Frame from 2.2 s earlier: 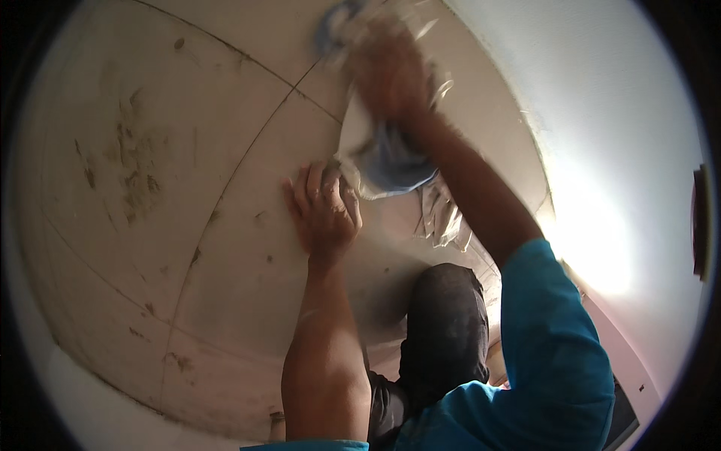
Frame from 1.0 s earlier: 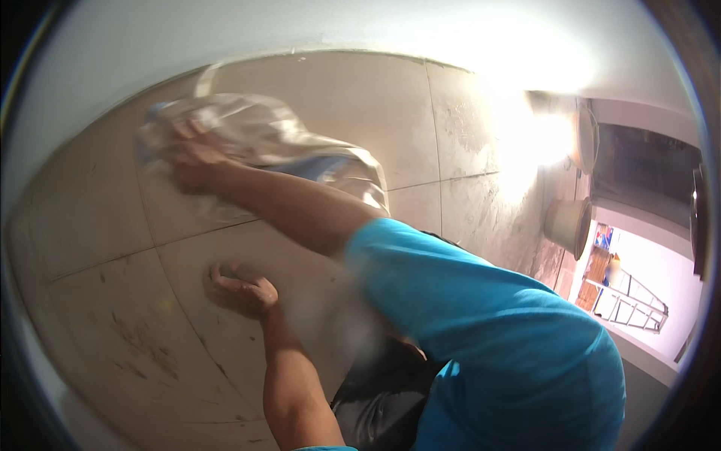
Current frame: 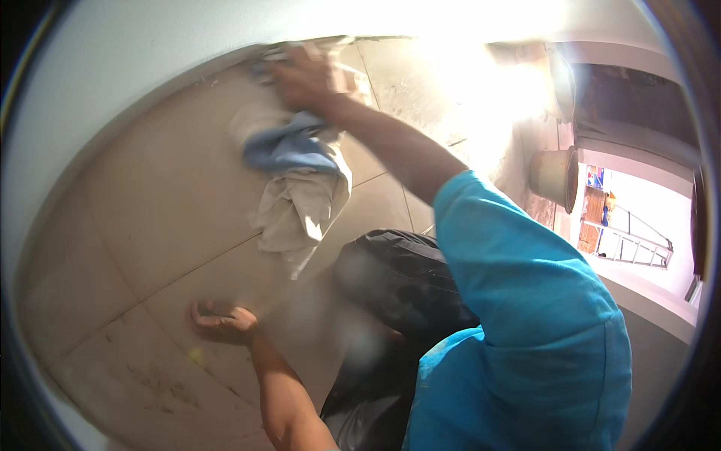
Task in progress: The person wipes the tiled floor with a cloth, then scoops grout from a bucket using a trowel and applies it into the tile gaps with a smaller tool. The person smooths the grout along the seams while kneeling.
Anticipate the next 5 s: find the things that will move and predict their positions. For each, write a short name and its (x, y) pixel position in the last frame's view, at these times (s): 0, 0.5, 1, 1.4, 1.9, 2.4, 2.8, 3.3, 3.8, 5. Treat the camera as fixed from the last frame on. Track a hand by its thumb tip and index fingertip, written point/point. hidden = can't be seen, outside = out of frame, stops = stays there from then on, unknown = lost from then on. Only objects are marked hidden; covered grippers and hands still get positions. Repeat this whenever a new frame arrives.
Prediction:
white and blue cloth: (299, 158) (294, 138) (313, 135) (299, 130) (310, 153) (201, 228) (182, 250) (166, 260) (168, 271) (283, 170)
left hand: (211, 302)/(195, 303) (190, 314)/(178, 316) (186, 315)/(174, 318) (193, 310)/(181, 312) (206, 310)/(193, 312) (221, 309)/(203, 311) (219, 308)/(201, 312) (216, 302)/(195, 309) (215, 303)/(196, 309) (218, 310)/(201, 313)
right hand: (272, 80)/(260, 68) (268, 86)/(270, 66) (309, 68)/(302, 51) (255, 95)/(258, 61) (251, 122)/(239, 101) (165, 289)/(145, 281) (180, 299)/(163, 304) (169, 303)/(152, 303) (172, 304)/(156, 303) (230, 130)/(204, 121)

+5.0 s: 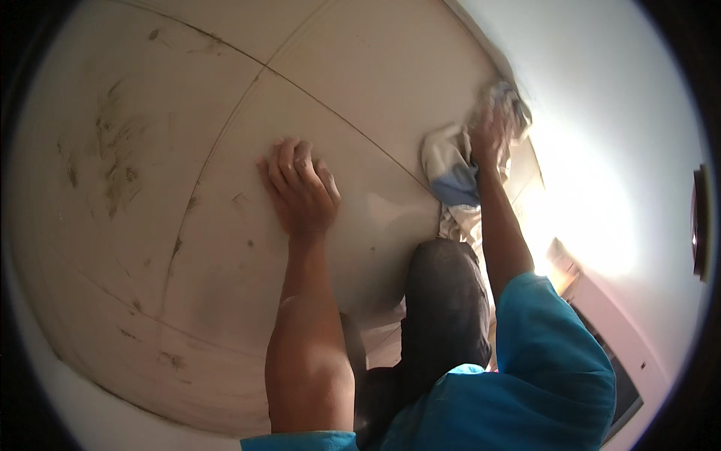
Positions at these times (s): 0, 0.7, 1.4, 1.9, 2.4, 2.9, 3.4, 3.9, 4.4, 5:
white and blue cloth: (464, 163) (447, 235) (462, 296) (408, 243) (463, 293) (429, 281) (426, 321) (305, 295) (380, 261) (304, 215)
left hand: (321, 165)/(308, 146) (285, 150)/(258, 134) (282, 142)/(256, 124) (285, 136)/(263, 116) (293, 144)/(274, 121) (399, 195)/(398, 169) (203, 303)/(186, 299) (180, 338)/(166, 337) (149, 291)/(139, 293) (172, 283)/(163, 283)
right hand: (475, 109)/(479, 87) (436, 186)/(458, 170) (472, 274)/(473, 274) (377, 189)/(395, 166) (478, 276)/(480, 276) (393, 256)/(399, 246) (438, 304)/(444, 300) (294, 317)/(291, 307) (376, 246)/(392, 235) (296, 204)/(292, 182)

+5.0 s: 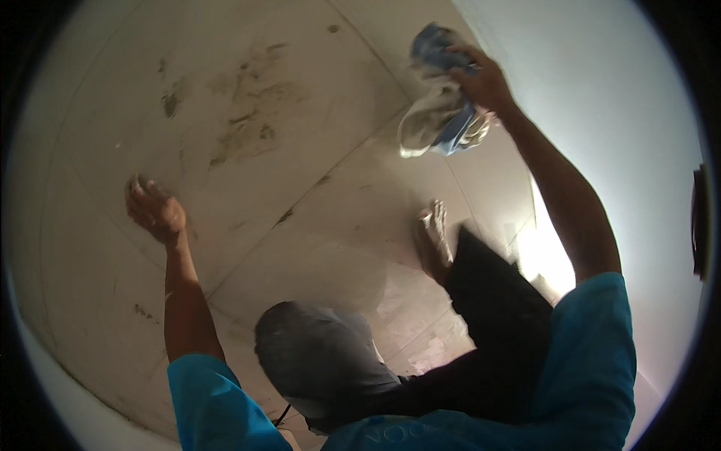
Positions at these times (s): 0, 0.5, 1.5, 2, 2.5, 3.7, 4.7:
white and blue cloth: (445, 99) (433, 38) (360, 24) (345, 74) (452, 59) (415, 124) (306, 235)
left hand: (153, 183)/(139, 177) (152, 199)/(139, 193) (232, 390)/(222, 385) (242, 415)/(231, 408) (238, 398)/(226, 390) (279, 426)/(270, 424) (329, 419)/(320, 419)
right hand: (452, 74)/(450, 53) (412, 32)/(419, 12) (330, 7)/outside (307, 96)/(308, 80) (417, 71)/(418, 56) (401, 145)/(394, 116) (320, 253)/(298, 239)

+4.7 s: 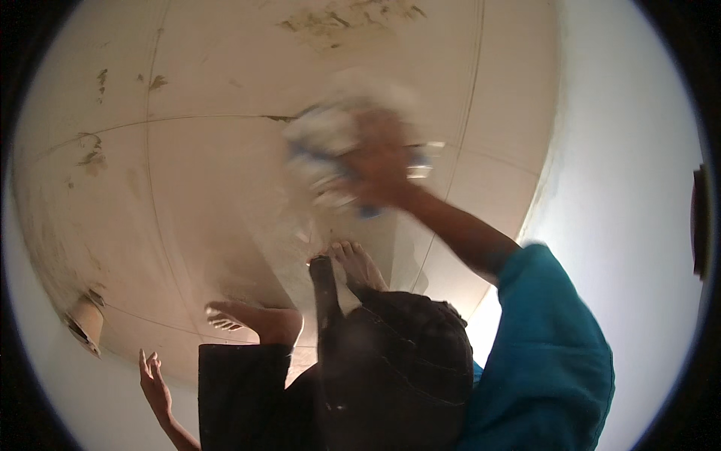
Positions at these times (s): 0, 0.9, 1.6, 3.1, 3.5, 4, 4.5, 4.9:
white and blue cloth: (351, 144) (406, 90) (361, 64) (350, 43) (367, 116) (348, 101) (364, 103) (365, 101)
left hand: (150, 359)/(139, 347) (148, 355)/(137, 344) (125, 317)/(118, 306) (139, 351)/(135, 343) (135, 333)/(128, 320) (132, 340)/(123, 326) (135, 348)/(128, 336) (135, 346)/(130, 333)
right hand: (338, 178)/(340, 138) (389, 103)/(389, 76) (335, 61)/(340, 46) (329, 33)/(337, 32) (360, 141)/(352, 124) (329, 127)/(317, 103) (351, 122)/(339, 106) (353, 123)/(346, 109)

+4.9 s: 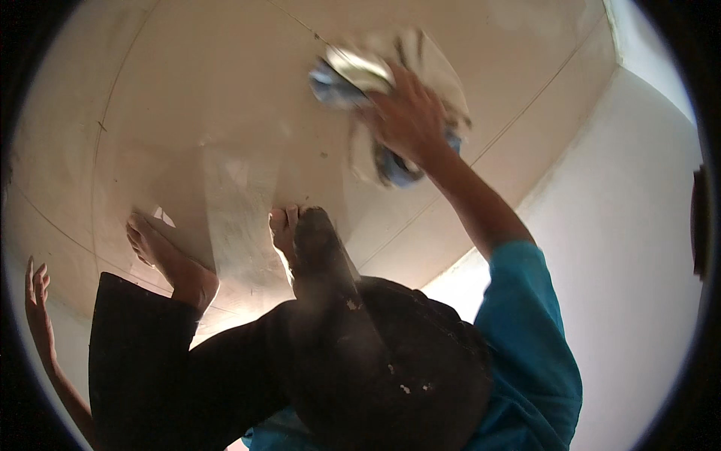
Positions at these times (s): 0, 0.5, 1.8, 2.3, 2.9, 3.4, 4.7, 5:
white and blue cloth: (394, 101) (305, 25) (229, 51) (396, 177) (444, 181) (143, 108) (223, 163) (223, 163)
left hand: (38, 281)/(33, 260) (42, 293)/(36, 272) (32, 257)/(24, 225) unknown
right hand: (371, 113)/(372, 98) (238, 8)/outside (201, 49)/(209, 24) (362, 160)/(369, 158) (434, 170)/(443, 168) (134, 135)/(133, 103) (354, 181)/(357, 150) (274, 172)/(272, 135)

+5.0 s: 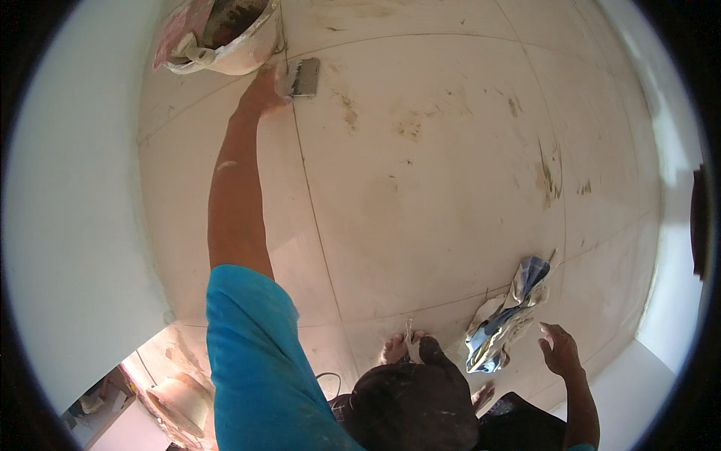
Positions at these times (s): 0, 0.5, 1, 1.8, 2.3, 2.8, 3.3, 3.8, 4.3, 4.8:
small flat grout scraper: (303, 78) (302, 72) (248, 9) (287, 352) (268, 401) (195, 430) outside outside (241, 445) (231, 440)
small grout-caked bucket with tools: (223, 34) (223, 34) (214, 31) (307, 331) stops
left hand: (286, 104)/(276, 63) (310, 96)/(278, 65) (279, 20)/(242, 25) (315, 375)/(274, 323) (293, 415)/(260, 385) (202, 424)/(202, 423) outside outside (244, 447)/(242, 447) (236, 441)/(235, 440)
right hand: (543, 343)/(546, 326) (540, 342)/(542, 325) (542, 342)/(545, 325) (531, 315)/(528, 292) (479, 345)/(469, 327) (397, 415)/(385, 389) (271, 424)/(260, 401) (271, 398)/(257, 373) (290, 398)/(290, 369) (305, 399)/(305, 372)

